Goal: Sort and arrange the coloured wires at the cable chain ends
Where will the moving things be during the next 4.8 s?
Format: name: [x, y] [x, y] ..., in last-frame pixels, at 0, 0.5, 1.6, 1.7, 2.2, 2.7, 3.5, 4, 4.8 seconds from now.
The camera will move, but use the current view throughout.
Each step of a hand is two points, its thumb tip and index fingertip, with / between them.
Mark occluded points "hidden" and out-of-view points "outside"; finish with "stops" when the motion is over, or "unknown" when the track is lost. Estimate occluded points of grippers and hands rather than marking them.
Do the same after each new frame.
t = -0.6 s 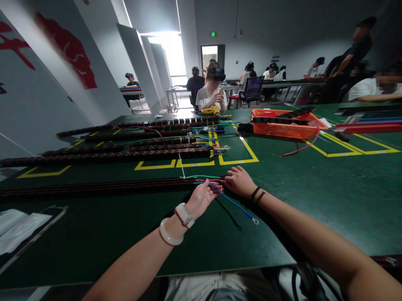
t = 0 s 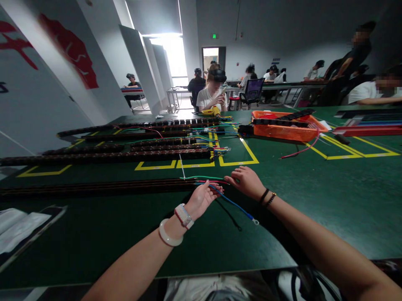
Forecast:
blue wire with ring terminal: [229, 200] [227, 193] [226, 188] [226, 188] [226, 188] [226, 188] [222, 189] stops
left hand: [210, 181]/[217, 185] [211, 180]/[220, 184] [227, 188]/[229, 199] [227, 188]/[229, 199] [228, 188]/[229, 199] [227, 188]/[229, 198] [223, 186]/[228, 191] [212, 179]/[220, 183] [214, 180]/[216, 185]
right hand: [226, 180]/[234, 184] [228, 196]/[239, 204] [218, 174]/[219, 174] [216, 174]/[218, 174] [215, 178]/[217, 177] [212, 185]/[214, 182] [214, 184]/[215, 186] [213, 183]/[218, 185] [218, 187]/[223, 187]

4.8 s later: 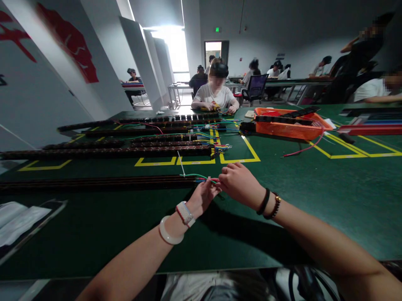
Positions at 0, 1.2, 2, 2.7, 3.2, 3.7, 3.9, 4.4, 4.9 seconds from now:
blue wire with ring terminal: [220, 185] [229, 188] [222, 186] [229, 197] [225, 193] [226, 187] stops
left hand: [214, 178]/[216, 183] [212, 177]/[218, 180] [211, 179]/[218, 181] [211, 180]/[220, 183] [212, 180]/[219, 184] [228, 188]/[231, 202] stops
right hand: [218, 185]/[223, 185] [227, 171]/[232, 172] [220, 184]/[228, 185] [221, 180]/[230, 181] [223, 197]/[230, 192] [227, 187]/[233, 189] [227, 189]/[233, 189] [222, 173]/[225, 174] [211, 179]/[213, 181]

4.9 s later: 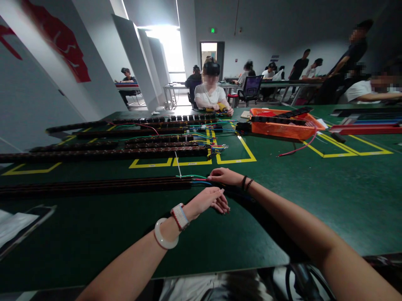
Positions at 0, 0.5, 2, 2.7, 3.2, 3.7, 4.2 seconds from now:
left hand: [227, 189]/[227, 202] [227, 190]/[227, 202] [208, 177]/[214, 180] [208, 178]/[215, 181] [206, 176]/[216, 181] [210, 179]/[217, 181] [209, 179]/[216, 182]
right hand: [208, 179]/[210, 181] [208, 178]/[211, 184] [211, 182]/[210, 182] [215, 184]/[226, 182] [219, 173]/[225, 173] [217, 172]/[222, 171] [212, 185]/[224, 185]

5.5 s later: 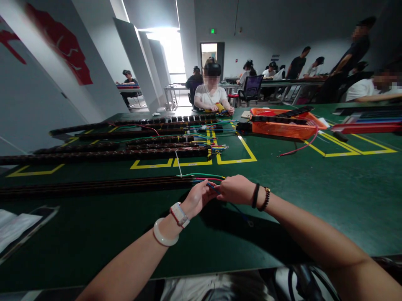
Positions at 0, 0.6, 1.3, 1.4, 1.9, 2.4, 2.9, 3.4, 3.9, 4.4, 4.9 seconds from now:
blue wire with ring terminal: [222, 196] [223, 186] [225, 189] [225, 189] [225, 189] [225, 189] [217, 185] [217, 185] [218, 184] [224, 184] [227, 188]
left hand: [209, 181]/[214, 185] [221, 184]/[227, 199] [222, 185]/[226, 199] [222, 185]/[226, 199] [222, 186]/[225, 200] [221, 187]/[226, 195] [209, 179]/[214, 181] stops
right hand: [218, 197]/[224, 194] [223, 188]/[233, 192] [217, 165]/[222, 168] [214, 169]/[217, 170] [208, 179]/[211, 181] [210, 184]/[217, 187] [213, 183]/[214, 185] [214, 182]/[215, 183] [220, 191]/[225, 192] [220, 173]/[225, 174] [219, 172]/[225, 173]

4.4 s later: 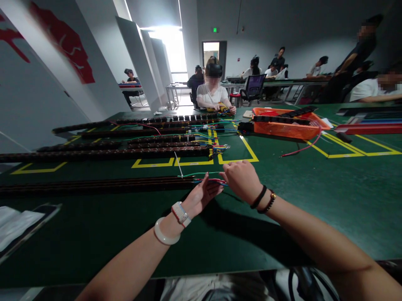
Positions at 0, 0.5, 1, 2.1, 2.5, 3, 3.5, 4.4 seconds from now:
blue wire with ring terminal: [225, 184] [229, 189] [229, 188] [228, 200] [228, 199] [226, 189] [224, 187] [227, 190]
left hand: [209, 175]/[216, 181] [209, 178]/[217, 181] [209, 178]/[217, 181] [209, 181]/[216, 185] [209, 180]/[216, 184] [211, 179]/[219, 185] [225, 187]/[227, 204] [227, 189]/[227, 206]
right hand: [221, 173]/[227, 174] [221, 172]/[226, 173] [221, 177]/[223, 174] [217, 179]/[225, 180] [217, 177]/[229, 179] [225, 190]/[234, 198] [226, 191]/[234, 192] [215, 173]/[215, 174]

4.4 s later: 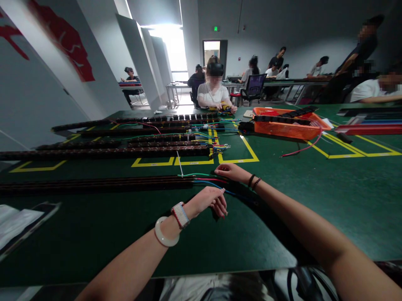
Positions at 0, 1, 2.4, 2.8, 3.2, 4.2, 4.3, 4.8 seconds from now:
blue wire with ring terminal: [227, 190] [227, 190] [221, 183] [224, 183] [228, 186] [220, 187] [221, 188] [227, 201]
left hand: [227, 189]/[227, 206] [227, 190]/[229, 205] [210, 178]/[218, 182] [210, 177]/[221, 182] [207, 175]/[218, 182] [212, 180]/[217, 184] [212, 180]/[218, 183] [211, 181]/[216, 185]
right hand: [215, 173]/[215, 174] [210, 184]/[215, 188] [220, 191]/[229, 187] [222, 193]/[226, 196] [223, 172]/[228, 173] [217, 186]/[225, 188] [218, 181]/[225, 183] [218, 180]/[224, 182]

